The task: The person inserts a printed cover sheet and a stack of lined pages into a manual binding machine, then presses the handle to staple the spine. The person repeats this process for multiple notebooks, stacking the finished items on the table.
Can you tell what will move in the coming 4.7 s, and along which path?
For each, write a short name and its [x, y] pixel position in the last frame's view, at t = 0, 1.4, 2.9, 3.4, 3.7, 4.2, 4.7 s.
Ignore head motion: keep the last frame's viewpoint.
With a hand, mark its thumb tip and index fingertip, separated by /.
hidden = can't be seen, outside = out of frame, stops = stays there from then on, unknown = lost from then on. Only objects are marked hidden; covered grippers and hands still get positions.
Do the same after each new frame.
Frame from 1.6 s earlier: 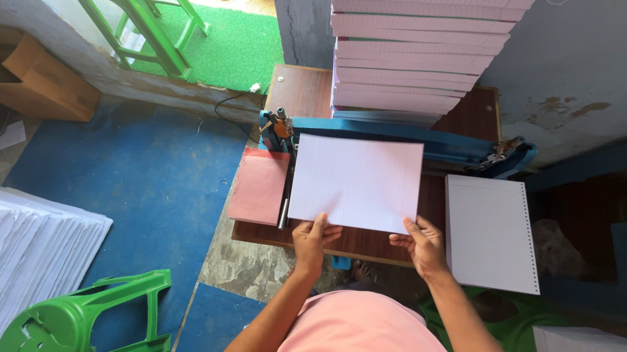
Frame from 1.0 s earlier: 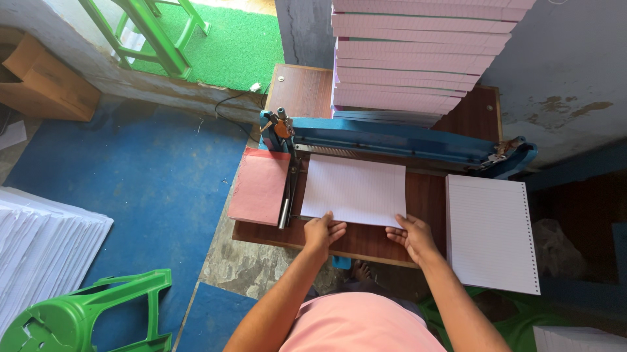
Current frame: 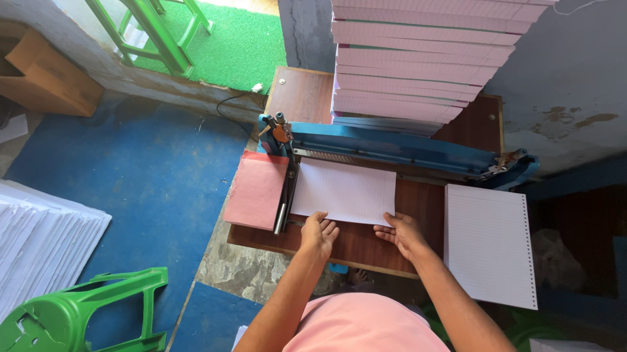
sheaf of lined pages: [344, 192] [350, 193] [347, 190] [345, 194] [347, 196] [369, 194] [420, 190]
left hand: [323, 212]/[324, 214] [332, 213]/[331, 216] [324, 212]/[326, 212] [342, 237]/[342, 219] [342, 225]/[354, 208] [363, 209]/[376, 195] [395, 190]/[400, 180]
right hand: [385, 212]/[379, 215] [383, 212]/[393, 209] [389, 209]/[388, 209] [387, 222]/[388, 220] [394, 226]/[394, 224] [434, 211]/[421, 213] [442, 217]/[443, 206]

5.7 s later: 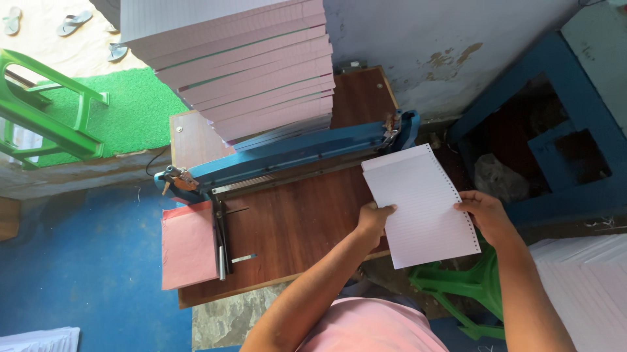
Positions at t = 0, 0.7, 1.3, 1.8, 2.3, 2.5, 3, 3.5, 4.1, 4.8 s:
left hand: [393, 205]/[393, 206] [382, 208]/[373, 200] [383, 208]/[379, 204] [399, 211]/[386, 205] [399, 209]/[391, 202] [400, 207]/[390, 201] [372, 199]/[360, 190] [322, 176]/[314, 166] [303, 178]/[298, 169] [305, 177]/[300, 168]
right hand: [455, 204]/[455, 196] [449, 201]/[452, 191] [446, 201]/[451, 190] [447, 177]/[442, 190] [445, 177]/[442, 186] [443, 178]/[441, 187] [446, 159]/[452, 161] [359, 60]/[368, 46] [313, 1]/outside outside

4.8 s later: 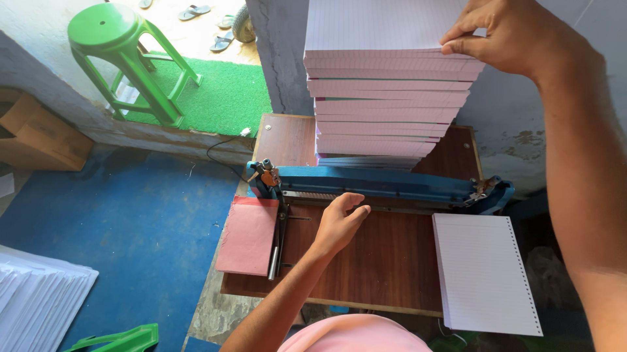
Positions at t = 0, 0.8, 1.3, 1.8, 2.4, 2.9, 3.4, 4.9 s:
sheaf of lined pages: [387, 23] [386, 18] [389, 18] [405, 35] [407, 46] [420, 134] [368, 210] [366, 223]
left hand: [366, 207]/[361, 196] [362, 192]/[355, 181] [349, 92]/[345, 66] [363, 69]/[369, 61] [339, 75]/[341, 66] [327, 116]/[321, 107] [312, 204]/[311, 198] [314, 217]/[317, 216]
right hand: [447, 46]/[448, 40] [449, 40]/[459, 33] [457, 56]/[459, 52] [457, 93]/[470, 76] [504, 84]/[496, 82] [529, 131]/[538, 120] [428, 215]/[428, 207] [425, 225]/[424, 217]

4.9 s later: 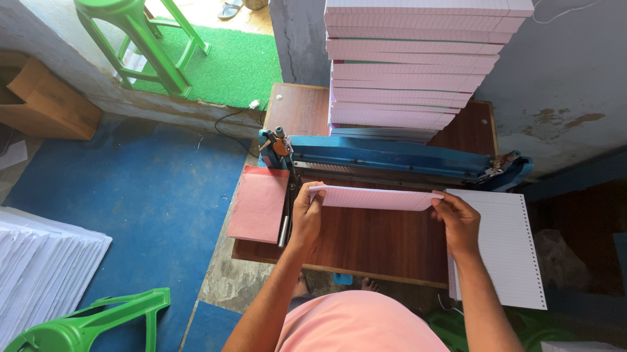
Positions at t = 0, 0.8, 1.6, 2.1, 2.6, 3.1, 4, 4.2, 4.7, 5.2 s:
sheaf of lined pages: [375, 198] [369, 218] [365, 206] [347, 204] [346, 203] [342, 201] [351, 201] stops
left hand: [322, 191]/[326, 189] [322, 227]/[326, 220] [307, 231]/[315, 205] [343, 238]/[345, 239] [326, 223]/[326, 226] [319, 220]/[321, 226] [330, 217]/[330, 226] stops
right hand: [435, 202]/[434, 194] [432, 242]/[426, 238] [414, 231]/[413, 227] [398, 229]/[396, 222] [394, 228]/[394, 219] [381, 239]/[390, 215] [385, 235]/[397, 211] stops

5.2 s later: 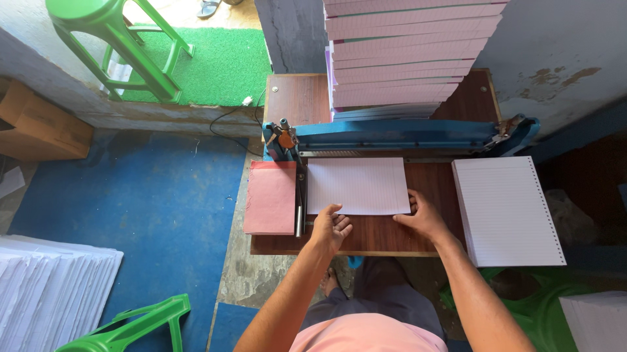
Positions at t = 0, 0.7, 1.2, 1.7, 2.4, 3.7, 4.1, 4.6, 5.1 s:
sheaf of lined pages: [358, 186] [355, 188] [359, 190] [372, 182] [424, 172] [493, 218] stops
left hand: [338, 205]/[337, 214] [335, 220]/[338, 220] [356, 222]/[362, 207] [364, 193]/[370, 183] [380, 176]/[382, 168] [450, 216]/[443, 213] [446, 214]/[440, 212] [461, 218]/[451, 215] [463, 215]/[458, 216]
right hand: [393, 215]/[404, 189] [396, 201]/[395, 201] [406, 211]/[405, 210] [418, 193]/[408, 192] [441, 186]/[439, 178] [516, 217]/[521, 205] [512, 218]/[519, 206] [524, 197]/[513, 210] [523, 194]/[517, 209]

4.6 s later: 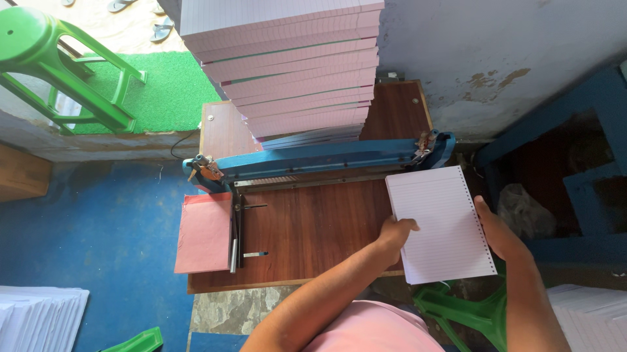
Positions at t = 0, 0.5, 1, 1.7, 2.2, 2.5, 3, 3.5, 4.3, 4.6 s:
sheaf of lined pages: hidden hidden outside outside outside outside outside outside [309, 14] [318, 25]
left hand: [416, 226]/[410, 222] [417, 223]/[415, 222] [363, 178]/[355, 169] [302, 53]/[286, 28] [294, 48]/[277, 12] [302, 52]/[286, 20] [320, 50]/[322, 45] [288, 18]/[308, 33] [294, 44]/[310, 55] [255, 56]/[263, 60]
right hand: [475, 199]/[470, 211] [475, 195]/[474, 209] [428, 130]/[435, 124] [356, 3]/outside [356, 2]/outside outside outside [357, 18]/[356, 24] [395, 33]/[386, 39] [399, 55]/[391, 60]

